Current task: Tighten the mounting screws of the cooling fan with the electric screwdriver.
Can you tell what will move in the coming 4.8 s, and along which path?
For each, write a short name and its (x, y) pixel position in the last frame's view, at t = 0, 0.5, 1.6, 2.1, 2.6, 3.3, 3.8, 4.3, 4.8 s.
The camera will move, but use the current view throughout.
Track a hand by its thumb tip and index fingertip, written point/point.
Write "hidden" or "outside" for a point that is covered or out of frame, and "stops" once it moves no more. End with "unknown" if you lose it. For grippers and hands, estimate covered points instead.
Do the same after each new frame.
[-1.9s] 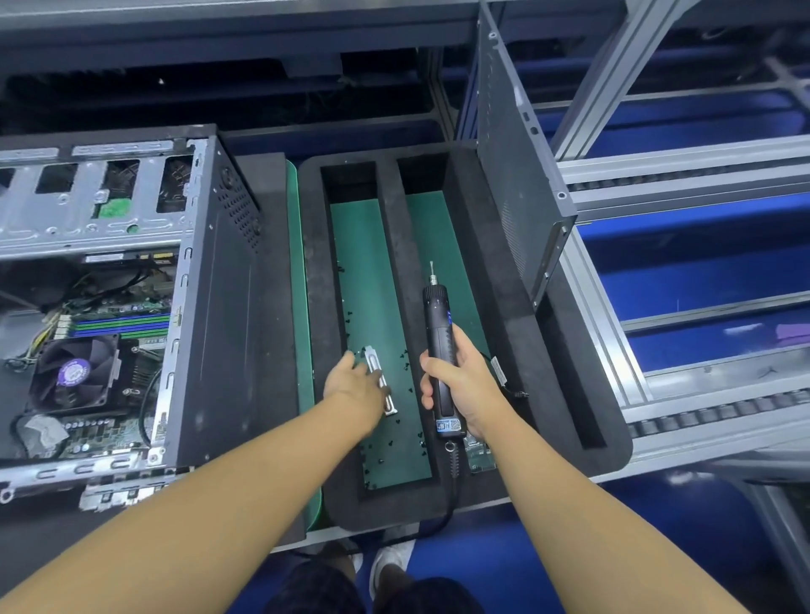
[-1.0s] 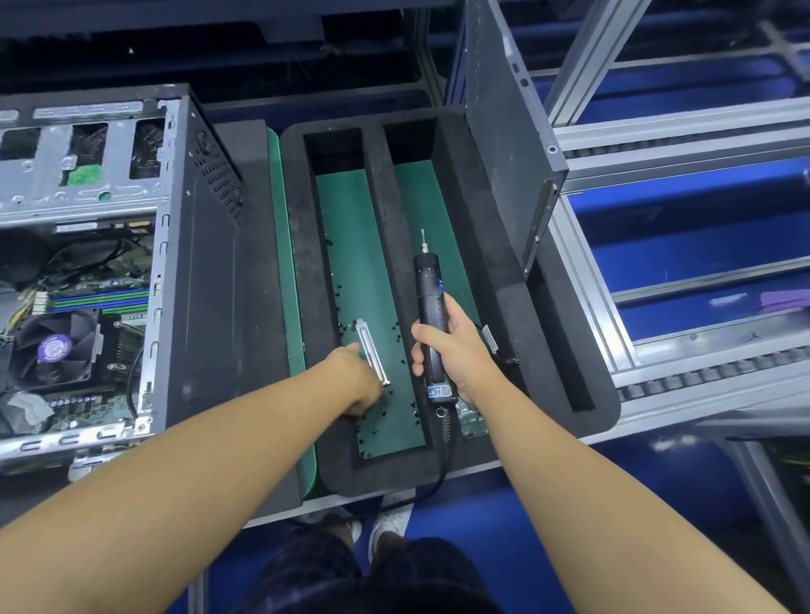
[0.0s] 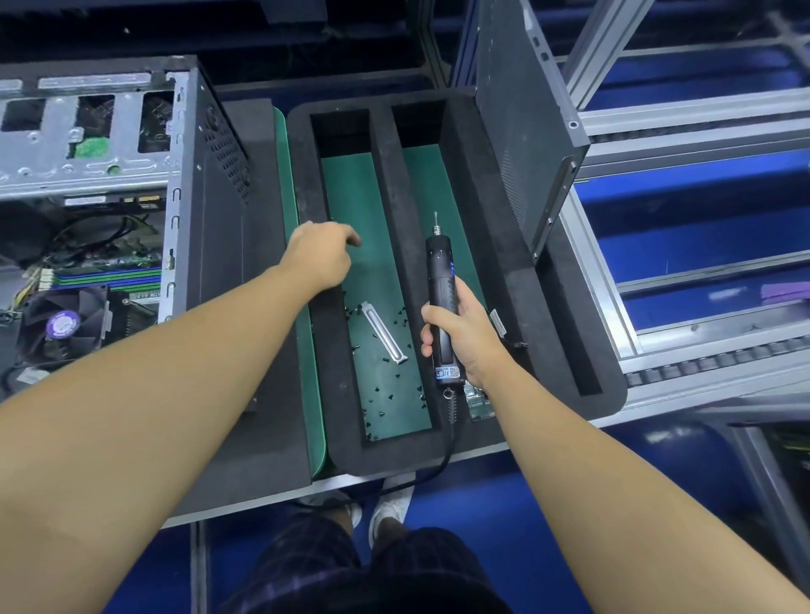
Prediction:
black electric screwdriver: (443, 305) (443, 305) (443, 303) (440, 305) (407, 309) (187, 527) outside outside outside
small black screw: hidden hidden hidden hidden hidden (97, 295) outside outside outside
left hand: (327, 250)/(357, 238) (377, 319)/(391, 325) (373, 339)/(381, 333) (397, 293)/(394, 309) (350, 222)/(372, 230) (83, 277)/(137, 303) outside outside outside
right hand: (420, 311)/(424, 287) (421, 311)/(424, 290) (422, 311)/(424, 289) (418, 313)/(419, 284) (376, 324)/(389, 257) (148, 570)/(146, 406) outside outside outside

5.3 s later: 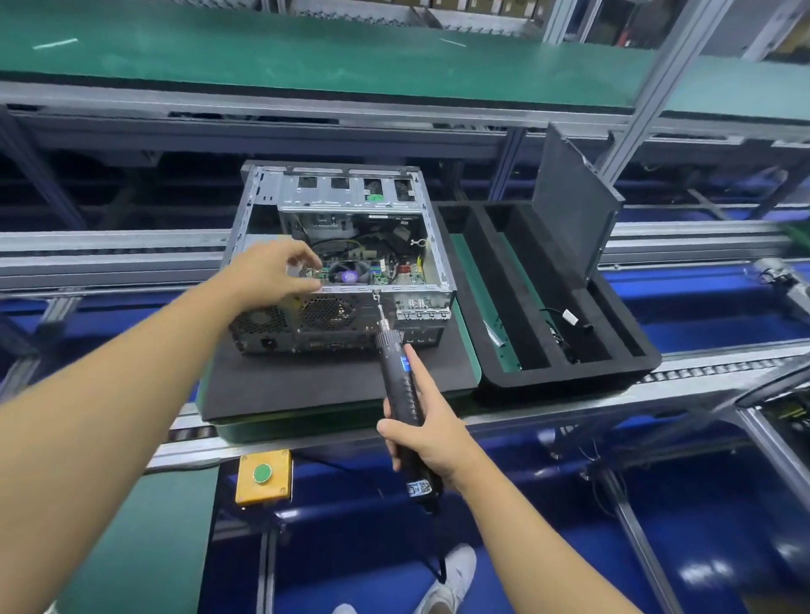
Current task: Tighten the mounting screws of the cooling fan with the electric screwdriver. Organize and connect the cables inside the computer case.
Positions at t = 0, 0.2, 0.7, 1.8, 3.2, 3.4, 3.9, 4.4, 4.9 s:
black electric screwdriver: (405, 405) (386, 423) (329, 427) (313, 418) (333, 420) (343, 418) (332, 401) (238, 389) (108, 525)
small black screw: (378, 305) (362, 326) (309, 345) (300, 330) hidden hidden hidden hidden hidden
left hand: (320, 287)/(319, 271) (304, 332)/(314, 286) (298, 318)/(298, 298) (302, 321)/(307, 296) (306, 336)/(324, 278) (298, 339)/(318, 275) (261, 320)/(252, 298) (213, 338)/(254, 349) (93, 491)/(115, 484)
right hand: (375, 427)/(400, 345) (356, 447)/(383, 367) (303, 448)/(333, 374) (285, 433)/(323, 362) (307, 439)/(340, 367) (318, 436)/(350, 365) (316, 406)/(323, 376) (219, 379)/(216, 362) (93, 520)/(103, 500)

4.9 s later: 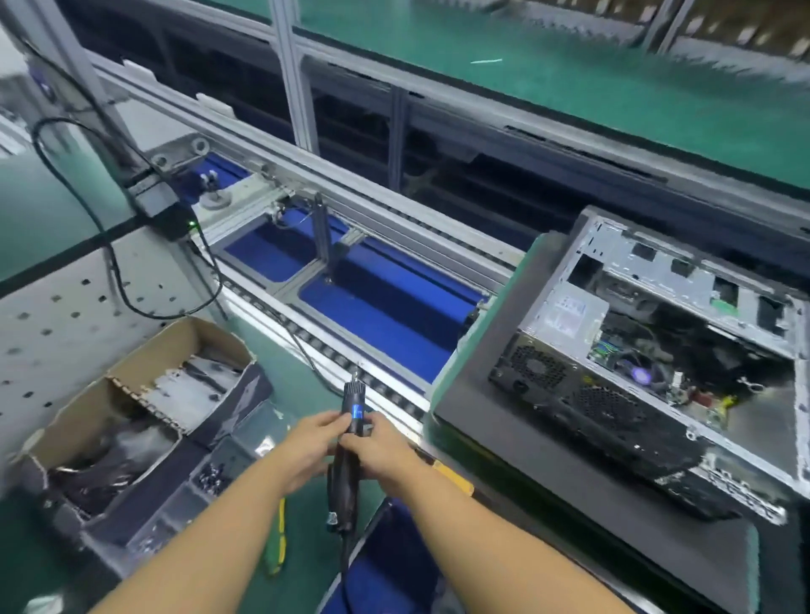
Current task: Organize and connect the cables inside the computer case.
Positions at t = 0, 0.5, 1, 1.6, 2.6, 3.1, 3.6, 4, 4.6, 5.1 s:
black electric screwdriver: (347, 451) (318, 470) (327, 478) hidden hidden hidden hidden hidden hidden hidden
left hand: (353, 419)/(364, 423) (325, 451)/(336, 441) (319, 408)/(329, 412) (515, 329)/(534, 326) (620, 314)/(600, 320) (643, 311)/(629, 319) (643, 310)/(640, 315) (633, 309)/(632, 317) stops
right hand: (342, 440)/(350, 426) (321, 462)/(312, 460) (346, 429)/(348, 415) (547, 378)/(547, 364) (692, 404)/(686, 384) (695, 372)/(676, 363) (640, 382)/(646, 360) (653, 374)/(657, 373) (648, 405)/(655, 421) (658, 436)/(660, 441)

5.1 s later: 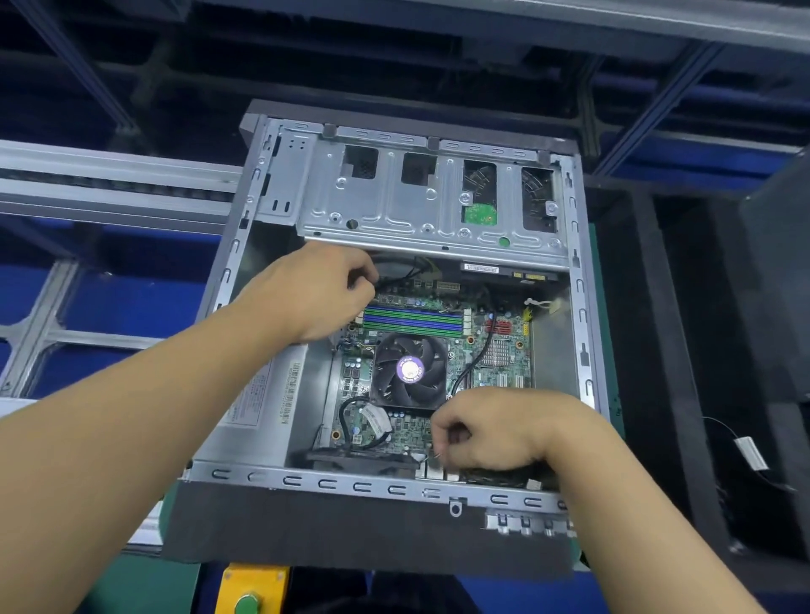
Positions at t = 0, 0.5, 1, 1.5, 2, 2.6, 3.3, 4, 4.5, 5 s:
thin fan cable with white connector: (437, 466) (439, 458) (445, 448) (421, 405) (433, 410) (451, 406) (454, 433) (462, 427) (465, 435) (465, 439)
right hand: (441, 453)/(443, 461) (485, 450)/(479, 456) (460, 411)/(495, 426) (417, 372)/(431, 390) (409, 421)/(418, 413) (445, 397)/(472, 396) (445, 449)/(438, 444) (459, 436)/(458, 429) (461, 433)/(457, 429) (467, 427)/(456, 435)

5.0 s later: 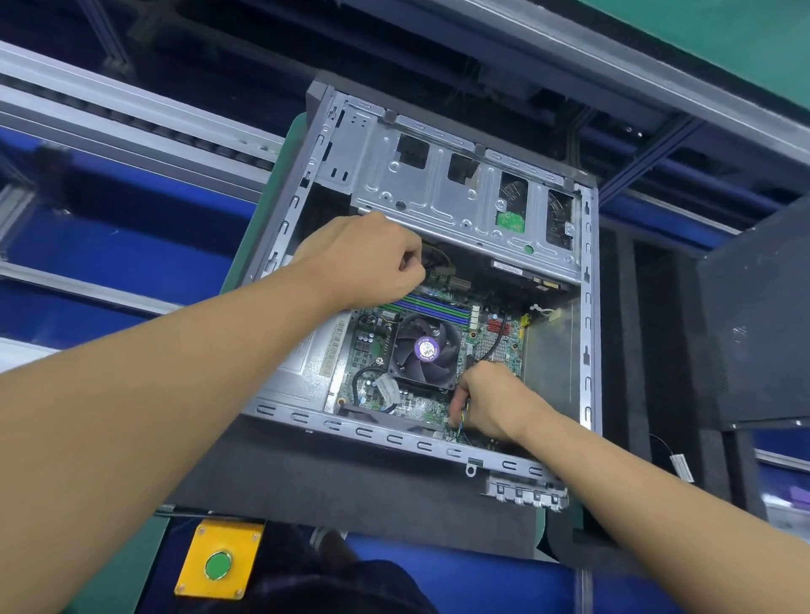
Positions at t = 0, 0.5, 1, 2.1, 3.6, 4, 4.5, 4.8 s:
left hand: (410, 252)/(410, 266) (411, 255)/(410, 269) (410, 270)/(400, 285) (407, 269)/(398, 285) stops
right hand: (465, 411)/(452, 417) (462, 421)/(453, 422) (461, 424)/(455, 421) (452, 427)/(452, 424) (455, 419)/(453, 416) stops

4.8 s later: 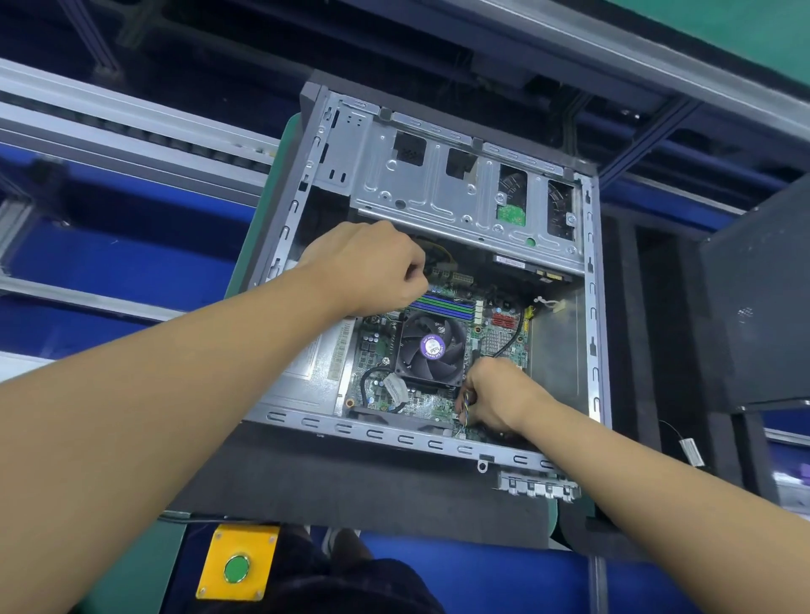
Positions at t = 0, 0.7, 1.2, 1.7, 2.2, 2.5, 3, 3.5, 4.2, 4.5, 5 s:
thin fan cable with white connector: (464, 411) (463, 431) stops
black and yellow power cable bundle: (439, 252) (439, 252) (439, 252) (437, 247) (450, 247) (447, 249) (448, 268) (479, 276) (469, 267) (470, 261) (460, 262)
left hand: (409, 266)/(397, 282) (368, 261)/(374, 254) (366, 228)/(384, 246) (363, 220)/(390, 235) (375, 245)/(379, 256) (374, 255)/(367, 271) (375, 261)/(384, 271) (419, 268)/(416, 274) (402, 264)/(386, 274) (391, 271)/(386, 270) (402, 269)/(411, 279)
right hand: (464, 415)/(468, 408) (502, 343)/(475, 331) (454, 281)/(449, 286) (482, 292)/(467, 288) (455, 277)/(453, 297) (447, 273)/(446, 267) (452, 301)/(433, 286) (472, 292)/(466, 290) (472, 290)/(466, 299) (474, 283)/(472, 305) (460, 282)/(455, 274)

